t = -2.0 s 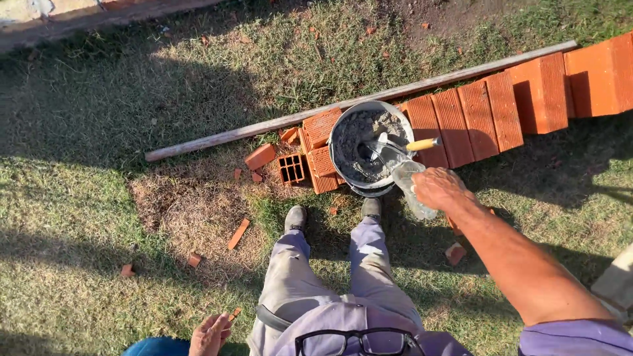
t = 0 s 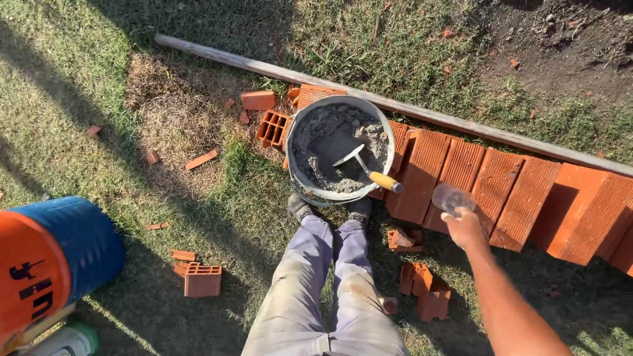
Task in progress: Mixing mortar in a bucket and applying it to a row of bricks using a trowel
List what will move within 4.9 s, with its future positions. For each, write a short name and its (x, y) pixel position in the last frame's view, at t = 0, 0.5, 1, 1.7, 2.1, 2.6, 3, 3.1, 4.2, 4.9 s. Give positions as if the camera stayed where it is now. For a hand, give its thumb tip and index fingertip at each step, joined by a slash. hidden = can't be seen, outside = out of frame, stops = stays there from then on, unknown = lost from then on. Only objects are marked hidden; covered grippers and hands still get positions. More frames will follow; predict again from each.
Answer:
trowel with yellow handle: (367, 170) (353, 172) (361, 142) (343, 173) (315, 140) (339, 155) (315, 167) (319, 168) (349, 177) (334, 127)
right hand: (445, 214)/(453, 212) (373, 188)/(369, 179) (366, 158)/(380, 161) (346, 180)/(354, 176) (343, 154)/(339, 153) (361, 164)/(364, 162) (328, 162)/(338, 162) (330, 162)/(340, 161) (356, 168)/(353, 179) (340, 142)/(350, 140)

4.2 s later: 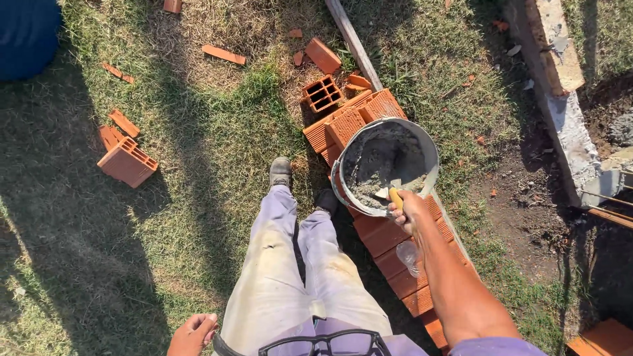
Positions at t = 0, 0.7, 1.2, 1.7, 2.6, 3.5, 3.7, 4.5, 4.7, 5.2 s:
trowel with yellow handle: (388, 192) (433, 157) (402, 185) (410, 179) (386, 176) (405, 182) (417, 172) (411, 167) (432, 164) (392, 189)
left hand: (214, 312)/(217, 319) (218, 304)/(220, 308) (215, 304)/(218, 309) (207, 309)/(210, 316) (200, 296)/(202, 304) (206, 298)/(209, 304) (221, 300)/(223, 304) (233, 315)/(236, 322) (230, 315)/(234, 322) (219, 304)/(221, 312)
right hand: (399, 190)/(390, 195) (431, 173)/(432, 175) (398, 206)/(403, 206) (412, 187)/(413, 196) (405, 183)/(392, 185) (406, 213)/(410, 208) (438, 195)/(432, 196) (436, 186)/(437, 192) (437, 181)/(449, 195) (400, 192)/(392, 197)

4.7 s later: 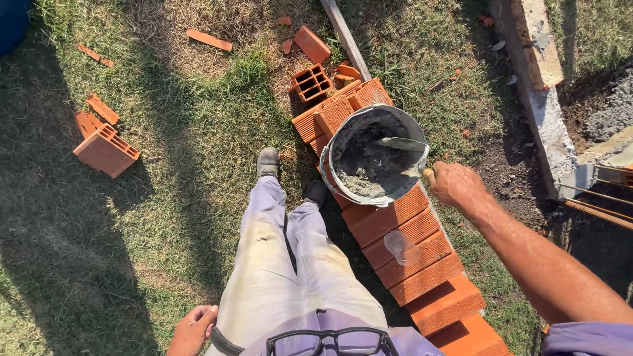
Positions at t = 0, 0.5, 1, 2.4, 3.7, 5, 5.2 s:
clear cut plastic bottle scoop: (399, 246) (399, 246) (399, 246) (403, 252) (389, 233) (412, 230) (398, 224)
trowel with yellow handle: (420, 156) (381, 182) (415, 173) stops
left hand: (215, 308)/(218, 315) (203, 297)/(206, 305) (207, 281)/(209, 288) unknown
right hand: (425, 172)/(437, 186) (389, 185)/(381, 189) (418, 179)/(418, 191) (395, 265)/(397, 264) (388, 224)/(392, 224) (405, 249)/(411, 240) (412, 226)/(428, 218)

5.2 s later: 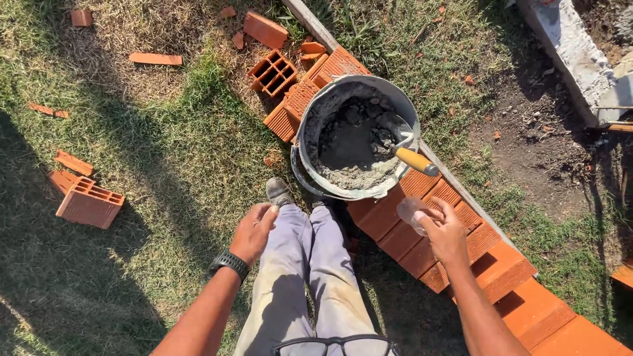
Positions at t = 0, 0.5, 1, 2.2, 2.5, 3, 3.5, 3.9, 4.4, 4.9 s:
trowel with yellow handle: (402, 146) (403, 136) (365, 115) (392, 131) (387, 139) (414, 112) (390, 142) (374, 120) (353, 135) (373, 135)
left hand: (276, 208)/(274, 208) (294, 145)/(302, 162) (295, 146)/(306, 160) (295, 149)/(306, 164) stops
right hand: (415, 215)/(433, 199) (414, 130)/(416, 139) (375, 131)/(381, 136) (407, 121)/(408, 129) (398, 130)/(402, 138) (408, 127)/(415, 138) (398, 144)/(402, 151) (387, 128)/(395, 124) (349, 142)/(362, 146) (388, 155)/(385, 152)

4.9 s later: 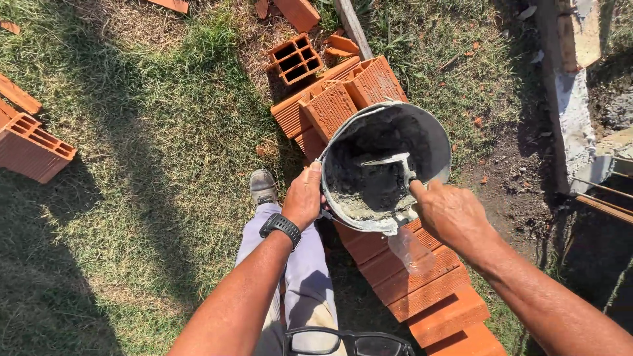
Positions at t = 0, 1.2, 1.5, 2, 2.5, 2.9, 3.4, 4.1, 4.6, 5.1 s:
trowel with yellow handle: (405, 170) (382, 210) (391, 210) (391, 201) (466, 156) (407, 174) (479, 167) (406, 214) (380, 217) (377, 211)
right hand: (427, 204)/(422, 198) (379, 226)/(374, 219) (395, 223)/(384, 217) (378, 236)/(384, 219) (479, 217)/(466, 184) (409, 205)/(409, 196) (465, 195)/(479, 195) (398, 239)/(396, 232) (374, 235)/(372, 227) (379, 226)/(372, 217)

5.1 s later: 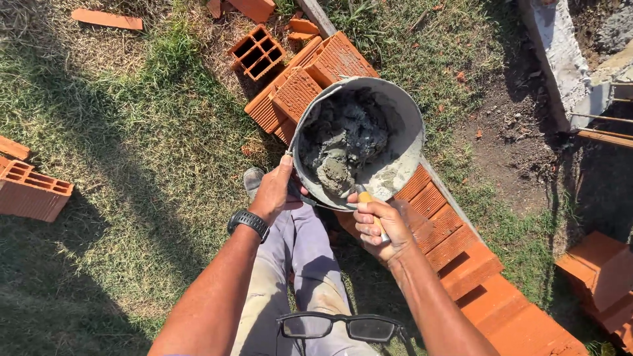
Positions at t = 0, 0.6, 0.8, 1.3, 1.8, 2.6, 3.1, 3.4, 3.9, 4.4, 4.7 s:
clear cut plastic bottle scoop: (419, 229) (419, 229) (419, 229) (419, 229) (415, 257) hidden hidden outside hidden outside outside
trowel with yellow handle: (357, 191) (410, 162) (406, 157) (387, 168) (387, 168) (387, 168) hidden hidden hidden hidden hidden
left hand: (287, 154)/(300, 169) (284, 155)/(297, 172) (286, 154)/(298, 173) (275, 248)/(259, 248) (259, 338)/(242, 321) outside outside outside unknown
right hand: (356, 206)/(349, 199) (408, 201)/(408, 183) (408, 192)/(403, 172) (409, 250)/(415, 234) (421, 274)/(425, 272) (377, 193)/(395, 197) unknown

